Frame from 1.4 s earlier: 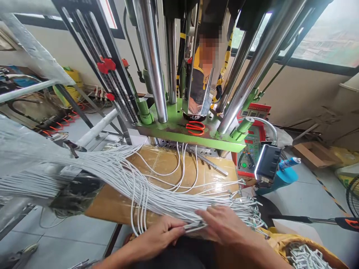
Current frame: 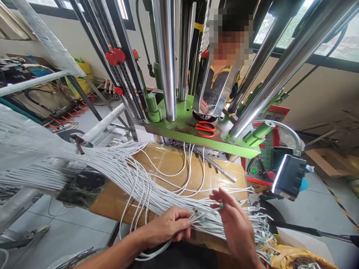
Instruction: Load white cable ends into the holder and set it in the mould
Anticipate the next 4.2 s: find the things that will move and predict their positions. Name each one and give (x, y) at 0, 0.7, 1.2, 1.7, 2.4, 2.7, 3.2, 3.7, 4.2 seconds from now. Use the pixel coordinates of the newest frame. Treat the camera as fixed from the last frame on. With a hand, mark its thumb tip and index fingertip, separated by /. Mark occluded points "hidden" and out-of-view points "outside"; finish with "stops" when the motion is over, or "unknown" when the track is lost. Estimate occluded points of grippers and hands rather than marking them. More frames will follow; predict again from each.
long metal holder bar: (218, 167) (213, 165) (218, 185) (215, 188) stops
bunch of four white cables: (171, 235) (175, 221) (185, 217) (185, 218) (181, 212) (182, 211) (184, 210) (183, 207) (183, 206)
left hand: (195, 222)/(191, 235) (199, 207)/(197, 206) (202, 213)/(207, 216) (208, 217)/(218, 218) (207, 197)/(204, 197) (205, 202)/(211, 203) (206, 197)/(214, 198) (205, 192)/(209, 191) (201, 187)/(208, 188)
right hand: (224, 201)/(217, 190) (227, 174)/(223, 166) (223, 204)/(219, 195) (217, 210)/(213, 191) (211, 211)/(212, 193) stops

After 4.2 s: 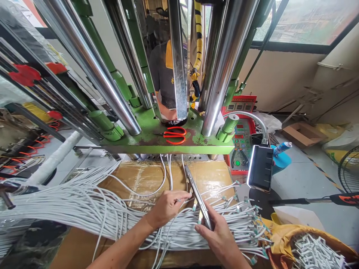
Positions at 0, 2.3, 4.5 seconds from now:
long metal holder bar: (199, 197) (199, 190) (199, 190)
bunch of four white cables: (169, 226) (186, 202) (186, 202)
bunch of four white cables: (171, 173) (170, 160) (188, 175)
left hand: (185, 199)/(192, 198) (167, 163)/(169, 145) (190, 168)/(192, 176)
right hand: (198, 225)/(197, 203) (169, 135)/(172, 132) (223, 178)/(223, 188)

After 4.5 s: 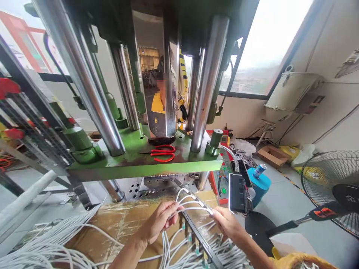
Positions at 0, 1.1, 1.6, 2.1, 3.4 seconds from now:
long metal holder bar: (200, 239) (200, 239) (200, 239) (200, 230) hidden
long metal holder bar: (197, 201) (205, 209) (202, 209) (198, 208) (198, 208)
bunch of four white cables: (178, 250) (178, 250) (178, 250) (181, 249) (165, 207)
bunch of four white cables: (178, 211) (186, 223) (106, 247) (102, 211) (102, 211)
left hand: (181, 203)/(183, 211) (196, 232)/(195, 248) (87, 215)/(92, 217) (128, 204)/(130, 193) (157, 171)/(155, 169)
right hand: (212, 209)/(214, 221) (220, 224)/(225, 236) unknown

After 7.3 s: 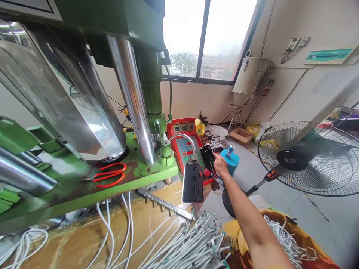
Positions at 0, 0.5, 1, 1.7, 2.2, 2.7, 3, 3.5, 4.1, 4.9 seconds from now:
bunch of four white cables: hidden hidden hidden (120, 266) outside outside outside outside outside outside
right hand: (211, 157)/(212, 154) (209, 165)/(207, 165) (182, 208)/(171, 199) (155, 243)/(153, 250) unknown

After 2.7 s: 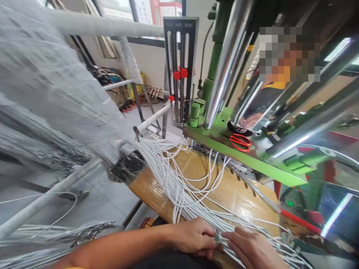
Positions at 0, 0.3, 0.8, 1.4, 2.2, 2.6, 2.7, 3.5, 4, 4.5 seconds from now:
long metal holder bar: (255, 189) (255, 189) (255, 189) (255, 189) (255, 189) (251, 186) (251, 185) (238, 198) stops
bunch of four white cables: (196, 233) (204, 244) (201, 235) (202, 238) (203, 230) (197, 223) (198, 220) (208, 224) stops
left hand: (217, 250)/(208, 260) (227, 238)/(216, 257) (222, 236)/(223, 248) (227, 233)/(224, 245) (223, 232)/(219, 243) (219, 222)/(216, 223) (220, 218)/(216, 218) (223, 221)/(237, 228) (222, 221)/(237, 227) (226, 219)/(236, 225)
right hand: (236, 246)/(226, 246) (233, 252)/(232, 253) (247, 236)/(241, 209) (234, 247)/(221, 224) (223, 238)/(222, 213) (270, 204)/(266, 196) (270, 204)/(265, 198) (238, 221)/(233, 205) (238, 222)/(236, 202) (236, 223)/(235, 203)

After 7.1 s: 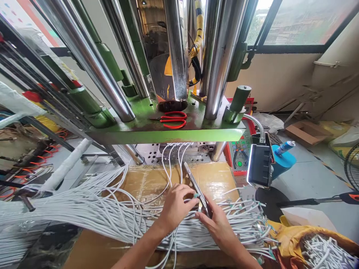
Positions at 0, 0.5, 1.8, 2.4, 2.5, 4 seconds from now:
long metal holder bar: (197, 191) (198, 190) (211, 193) (211, 192) (210, 193) hidden
bunch of four white cables: (177, 223) (177, 212) (187, 206) (191, 203) (191, 204) hidden
left hand: (197, 200)/(196, 193) (187, 188)/(189, 190) (192, 186)/(195, 182) (193, 187)/(200, 186) (194, 188)/(200, 186) (175, 154)/(176, 159)
right hand: (197, 212)/(196, 193) (197, 212)/(196, 194) (214, 216)/(210, 195) stops

